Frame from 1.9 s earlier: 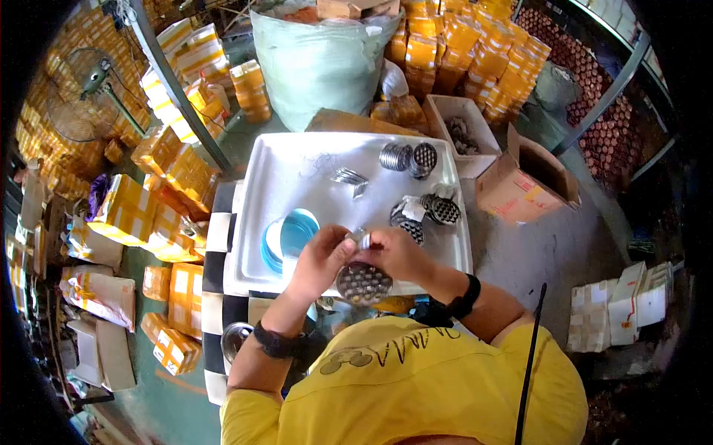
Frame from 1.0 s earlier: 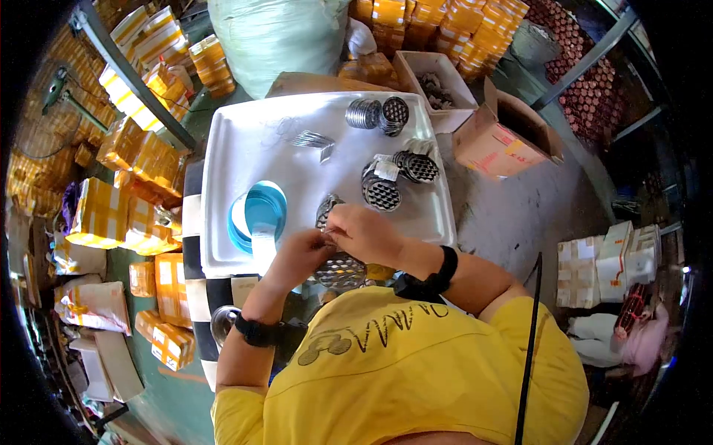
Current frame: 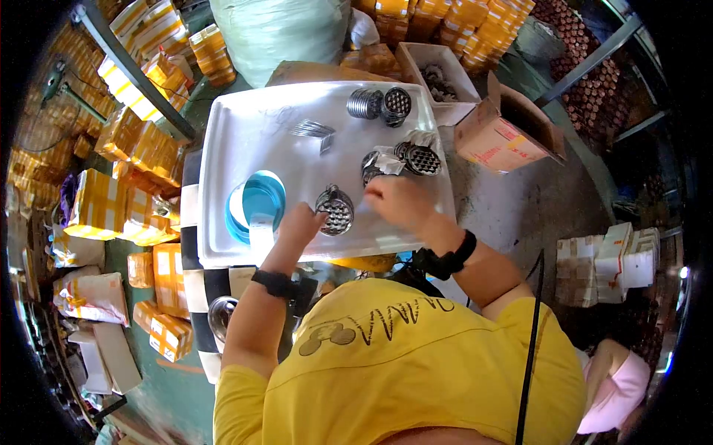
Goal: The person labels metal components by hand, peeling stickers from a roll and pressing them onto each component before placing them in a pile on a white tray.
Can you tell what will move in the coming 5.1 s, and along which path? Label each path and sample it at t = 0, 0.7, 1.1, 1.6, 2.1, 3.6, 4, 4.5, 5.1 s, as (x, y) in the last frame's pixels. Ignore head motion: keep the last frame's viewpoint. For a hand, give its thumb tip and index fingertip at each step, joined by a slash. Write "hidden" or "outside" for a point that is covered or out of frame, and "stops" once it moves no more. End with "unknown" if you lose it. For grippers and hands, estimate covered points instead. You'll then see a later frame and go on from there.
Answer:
round perforated metal component: (366, 224) (388, 190) stops
round perforated metal component: (335, 215) (231, 204) (234, 230) (273, 244) (271, 227) (299, 205) (249, 199) (300, 231) (312, 258)
white sticker label: hidden hidden hidden hidden (302, 246) (313, 257) (344, 201) (324, 200) (340, 201)
left hand: (322, 215)/(309, 217) (219, 203)/(231, 202) (225, 229)/(235, 225) (273, 233)/(285, 230) (268, 222)/(283, 214) (281, 195)/(290, 196) (225, 201)/(232, 199) (282, 218)/(285, 208) (315, 228)/(321, 219)
right hand: (368, 199)/(371, 192) (329, 227)/(338, 236) (266, 236)/(278, 242) (292, 238)/(287, 237) (298, 222)/(301, 211) (318, 252)/(317, 238) (360, 204)/(362, 192) (343, 198)/(344, 192) (354, 196)/(345, 185)

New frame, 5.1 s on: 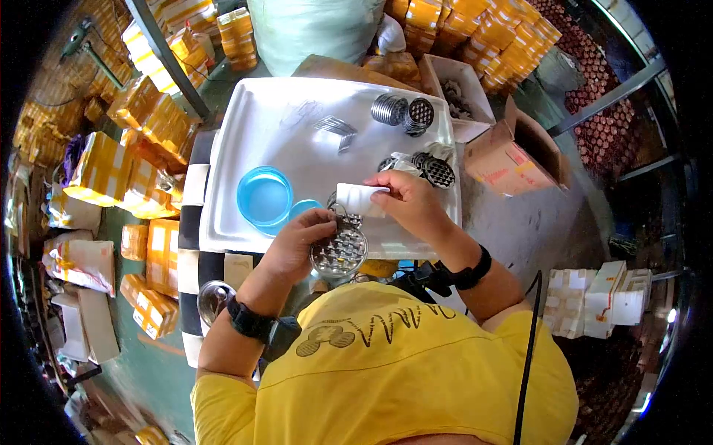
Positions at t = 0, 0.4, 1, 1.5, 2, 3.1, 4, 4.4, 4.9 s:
round perforated metal component: (339, 251) (334, 252) (329, 249) (329, 251) (331, 245) (331, 244) (354, 256) (384, 266) (425, 214)
white sticker label: (360, 200) (354, 212) (355, 215) (342, 214) (340, 204) (340, 197) (349, 211) (365, 227) (417, 185)
left hand: (332, 224)/(338, 216) (338, 225)/(345, 214) (333, 226)/(341, 224) (339, 222)/(347, 220) (324, 218)/(343, 209) (332, 214)/(339, 211) (338, 207)/(337, 213) (356, 240)/(353, 238) (324, 210)/(322, 212)
right hand: (375, 198)/(367, 185) (369, 209)/(360, 197) (393, 206)/(374, 173) (354, 213)/(353, 208) (351, 198)/(352, 190) (342, 202)/(347, 194) (351, 221)/(352, 221) (363, 233)/(365, 227) (418, 189)/(419, 183)

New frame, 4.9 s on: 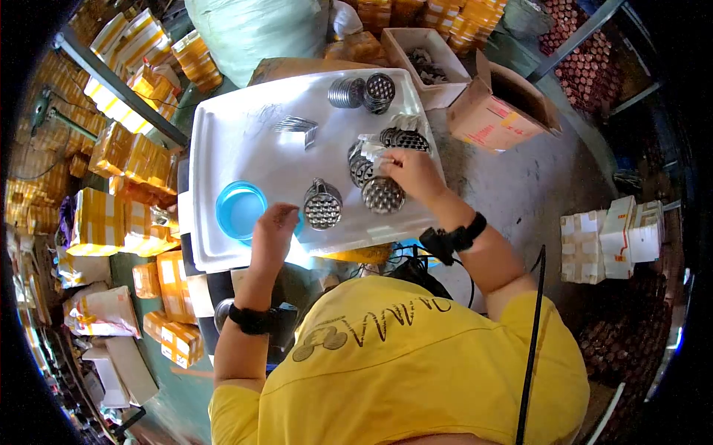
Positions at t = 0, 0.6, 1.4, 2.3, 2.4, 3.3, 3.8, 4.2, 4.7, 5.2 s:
round perforated metal component: (383, 195) (368, 190) stops
round perforated metal component: (322, 210) (322, 210) (322, 210) (322, 210) (322, 210) (311, 218) (313, 241) (311, 238) (312, 237) (313, 244)
white sticker label: hidden hidden (296, 238) (344, 171) (347, 167) (345, 179) (327, 198) (327, 202) (326, 202) (336, 210)
left hand: (293, 212)/(294, 213) (300, 257)/(295, 261) (270, 221)/(288, 216) (254, 221)/(239, 216) (282, 210)/(269, 205) (296, 200)/(305, 201) (311, 221)/(320, 209) (308, 220)/(318, 208) (307, 218)/(318, 203) (311, 223)/(324, 211)
right hand: (385, 168)/(385, 162) (289, 225)/(292, 225) (297, 221)/(290, 216) (356, 171)/(364, 165) (364, 170)/(371, 157) (363, 180)/(356, 177) (343, 195)/(339, 188) (342, 198)/(336, 189) (338, 199)/(333, 188) (351, 197)/(323, 201)

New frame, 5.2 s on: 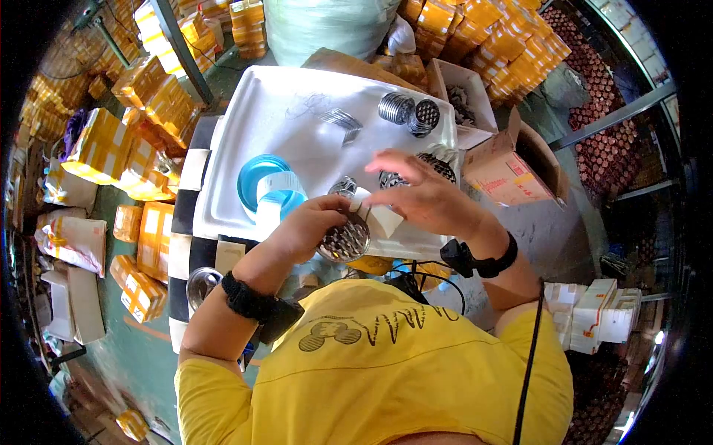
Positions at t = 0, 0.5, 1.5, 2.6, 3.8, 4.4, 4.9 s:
round perforated metal component: (344, 237) (349, 234) (349, 233) (357, 233) (359, 261) (416, 206) (414, 203)
white sticker label: (378, 211) (357, 197) (357, 192) (356, 186) (355, 221) (416, 178) (413, 173)
left hand: (346, 217)/(360, 209) (347, 214)/(361, 204) (352, 215)/(358, 206) (346, 208)/(347, 203) (354, 224)/(347, 224) (325, 210)/(326, 205) (264, 218)/(248, 208)
right hand: (398, 204)/(376, 200) (371, 191)/(375, 185) (371, 188)/(373, 184) (357, 190)/(362, 183) (361, 235)/(364, 225) (428, 181)/(429, 174) (330, 216)/(330, 211)

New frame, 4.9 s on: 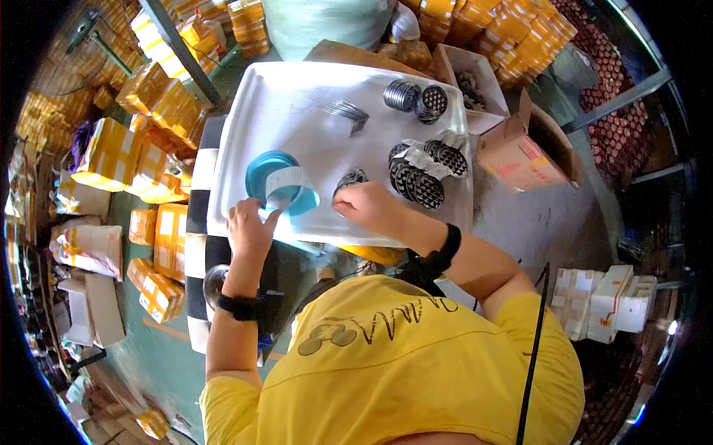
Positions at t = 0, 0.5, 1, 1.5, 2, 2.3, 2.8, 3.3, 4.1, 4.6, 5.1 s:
round perforated metal component: (350, 184) (350, 184) (350, 184) (350, 184) (350, 184) (350, 184) (363, 192) (350, 231) (340, 227) (343, 236) (345, 236)
white sticker label: hidden hidden (319, 213) (317, 214) (384, 155) (412, 154) (430, 161) (378, 183) (369, 201) (359, 198) (361, 194)
left hand: (273, 214)/(257, 205) (296, 221)/(301, 220) (299, 193)/(317, 189) (296, 189)/(313, 184) (265, 162)/(256, 170) (345, 192)/(335, 185) (337, 178)/(339, 169) (353, 211)/(361, 200) (346, 209)/(359, 202) (350, 215)/(364, 206) (346, 209)/(361, 198)
right hand: (337, 209)/(338, 204) (316, 212)/(308, 211) (329, 199)/(325, 183) (330, 192)/(326, 191) (402, 163)/(410, 159) (420, 167)/(427, 153) (441, 173)/(439, 167) (392, 186)/(386, 170) (381, 212)/(361, 175) (378, 210)/(369, 204) (371, 183)/(374, 175)

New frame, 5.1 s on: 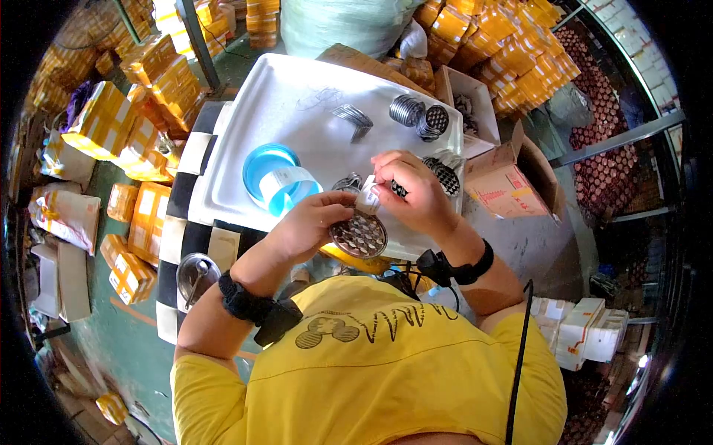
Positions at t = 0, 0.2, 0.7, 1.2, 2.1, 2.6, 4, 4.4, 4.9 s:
round perforated metal component: (358, 234) (359, 234) (361, 228) (359, 221) (357, 245) (370, 259) (404, 196) (404, 196) (414, 179)
white sticker label: (368, 197) (367, 195) (369, 188) (372, 176) (368, 202) (378, 230) (414, 173) (414, 173) (420, 155)
left hand: (351, 210)/(365, 201) (355, 206)/(367, 202) (360, 198)/(367, 198) (356, 191)/(361, 191) (365, 212)/(356, 211) (361, 232)/(361, 226) (375, 169)/(374, 142) (391, 213)/(370, 185) (410, 180)/(415, 186)
right hand: (379, 188)/(385, 180) (381, 184)/(387, 179) (382, 180)/(386, 176) (369, 187)/(372, 174) (365, 220)/(364, 213) (380, 227)/(382, 222) (430, 211)/(427, 207) (458, 197)/(447, 199) (445, 178)/(438, 179)

